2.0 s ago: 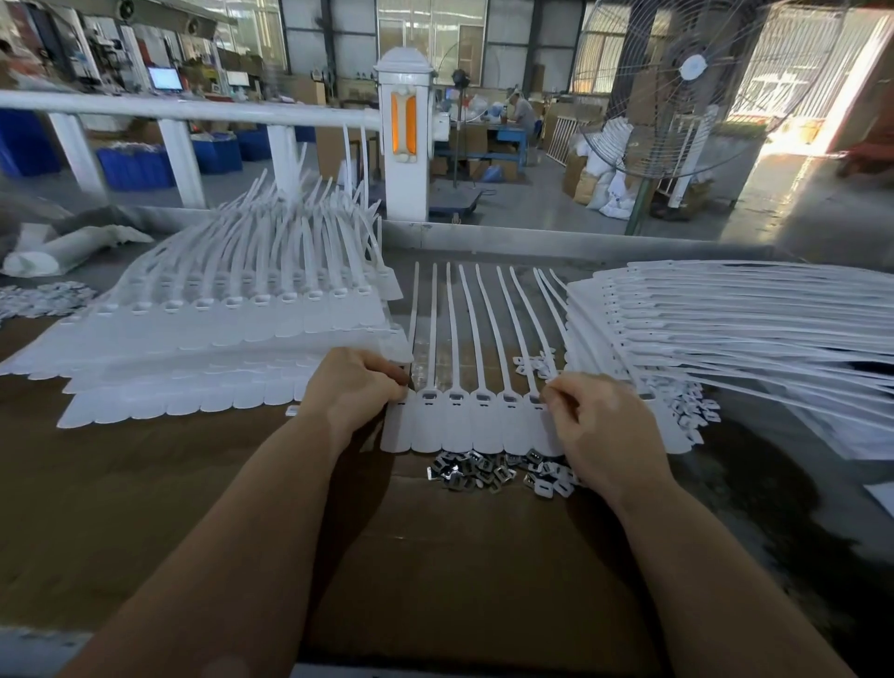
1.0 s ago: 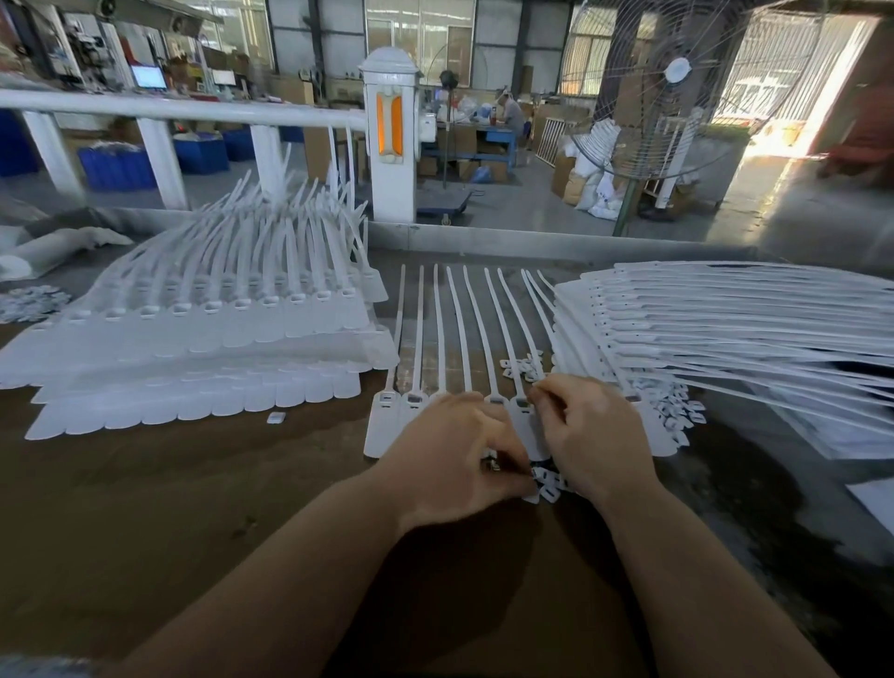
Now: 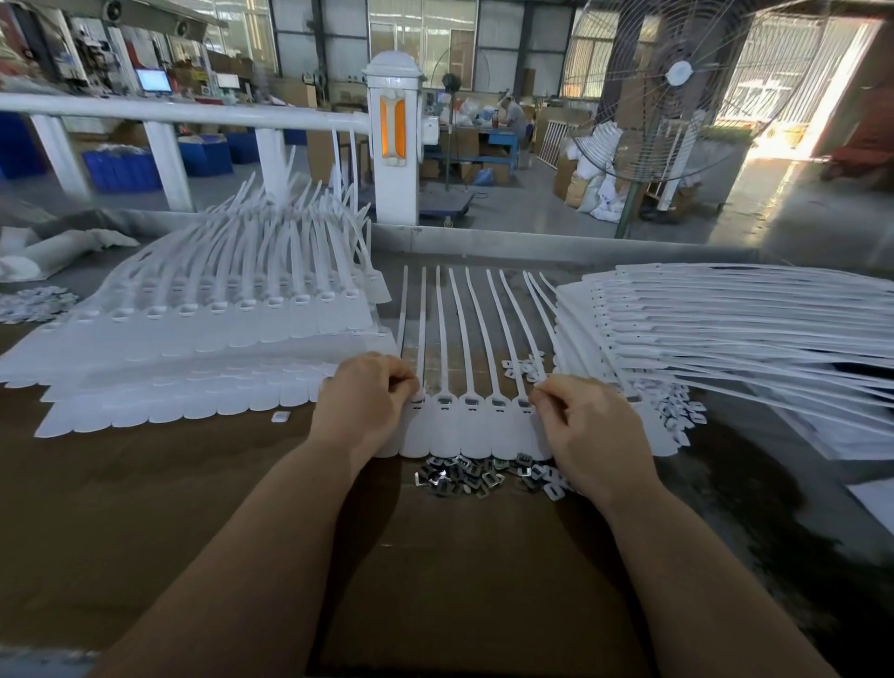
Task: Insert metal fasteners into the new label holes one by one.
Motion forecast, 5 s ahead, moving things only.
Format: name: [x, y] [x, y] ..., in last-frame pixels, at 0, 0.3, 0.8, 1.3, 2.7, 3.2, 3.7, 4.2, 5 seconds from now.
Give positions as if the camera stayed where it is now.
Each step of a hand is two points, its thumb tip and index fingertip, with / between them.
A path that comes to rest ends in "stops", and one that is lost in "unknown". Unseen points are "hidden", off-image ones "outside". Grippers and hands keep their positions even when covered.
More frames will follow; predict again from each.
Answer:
left hand: [412, 373]/[416, 376] [417, 382]/[423, 384] [428, 389]/[420, 378] [418, 391]/[425, 383] [568, 462]/[570, 461] [432, 370]/[439, 376] [447, 385]/[455, 383] [454, 398]/[452, 386] [541, 450]/[560, 444]
right hand: [540, 387]/[533, 396] [541, 387]/[533, 395] [542, 390]/[534, 397] [540, 390]/[533, 397] [544, 385]/[536, 396] [545, 382]/[538, 394] [543, 383]/[537, 397] [556, 378]/[545, 388] [607, 376]/[592, 387]

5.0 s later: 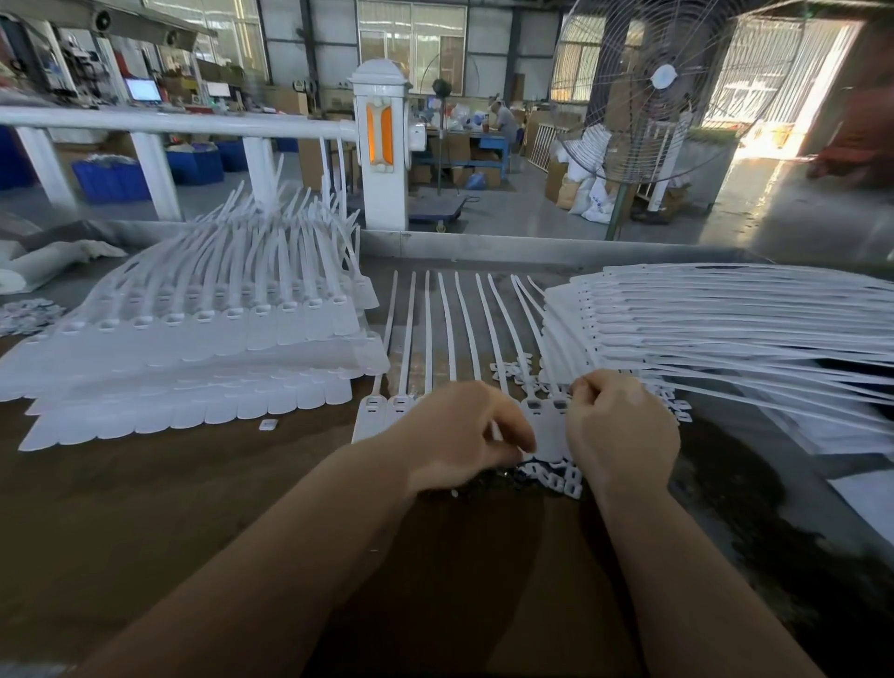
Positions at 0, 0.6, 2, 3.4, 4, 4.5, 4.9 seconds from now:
small square fastener: hidden [540, 441] [455, 396] hidden hidden hidden [451, 398]
left hand: [524, 451]/[543, 445] [544, 436]/[555, 434] [462, 381]/[465, 379] [494, 390]/[503, 384] [479, 395]/[481, 395] [480, 391]/[481, 384] [586, 461]/[578, 462]

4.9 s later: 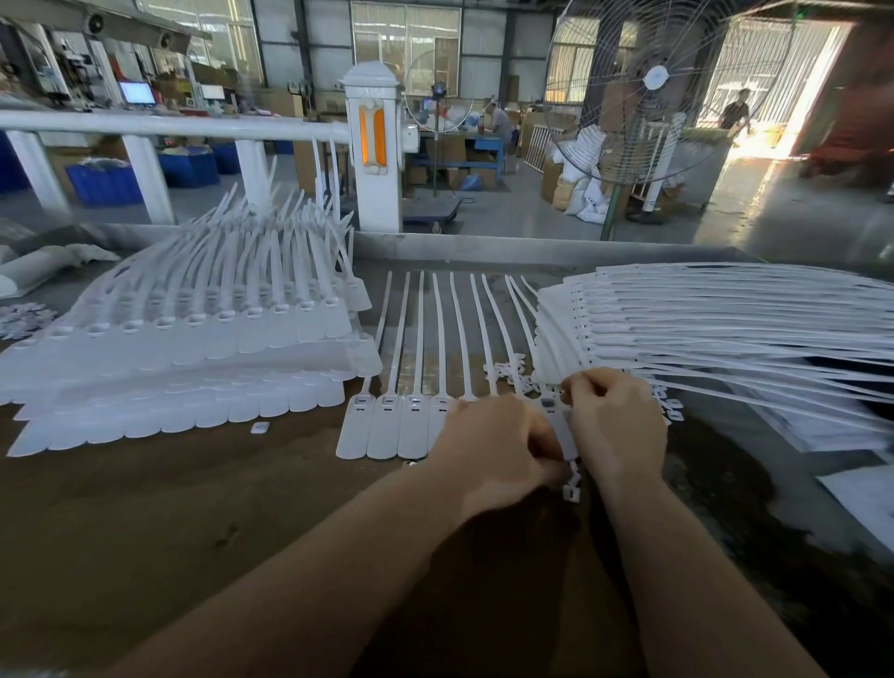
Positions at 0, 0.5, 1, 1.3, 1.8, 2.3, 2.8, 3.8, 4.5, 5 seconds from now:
left hand: [576, 461]/[569, 461] [569, 452]/[561, 454] [477, 367]/[493, 359] [488, 379]/[504, 376] [490, 390]/[505, 383] [478, 393]/[512, 379] [488, 402]/[516, 388] [520, 414]/[523, 414] [523, 382]/[514, 386] [527, 389]/[512, 392]

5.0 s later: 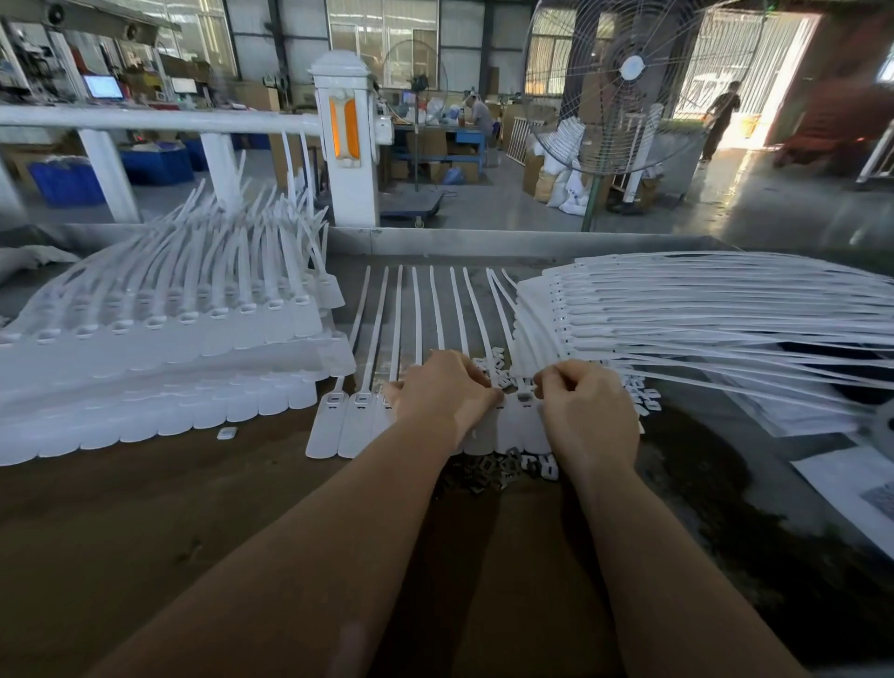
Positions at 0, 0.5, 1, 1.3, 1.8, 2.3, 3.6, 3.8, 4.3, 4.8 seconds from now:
small square fastener: hidden hidden hidden hidden hidden hidden hidden hidden [504, 401] [481, 387]
left hand: [504, 385]/[488, 388] [489, 380]/[486, 386] [534, 444]/[547, 443] [537, 455]/[546, 448] [515, 381]/[513, 384] [516, 375]/[512, 377] [522, 394]/[529, 386] [567, 456]/[577, 449] [509, 408]/[514, 398] [480, 389]/[479, 376]
right hand: [553, 364]/[534, 372] [574, 367]/[558, 367] [570, 367]/[554, 370] [568, 367]/[551, 369] [567, 365]/[552, 367] [568, 366]/[551, 367] [575, 366]/[555, 371] [576, 366]/[559, 368] [570, 362]/[555, 366] [483, 390]/[473, 382]

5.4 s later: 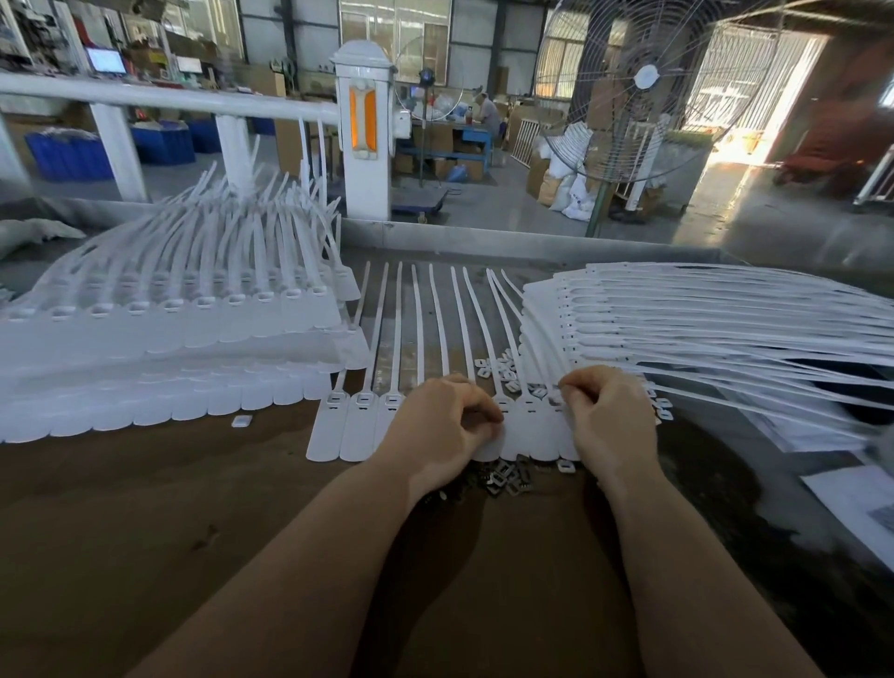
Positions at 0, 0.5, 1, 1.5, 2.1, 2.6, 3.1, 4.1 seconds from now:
small square fastener: hidden hidden hidden hidden [566, 456] [591, 395] [581, 395] [581, 395]
right hand: [568, 380]/[556, 381] [561, 392]/[551, 384] [564, 379]/[553, 371] [570, 427]/[556, 414] [563, 441]/[559, 446] [600, 383]/[589, 383] [585, 384]/[574, 386] [585, 401]/[579, 394]

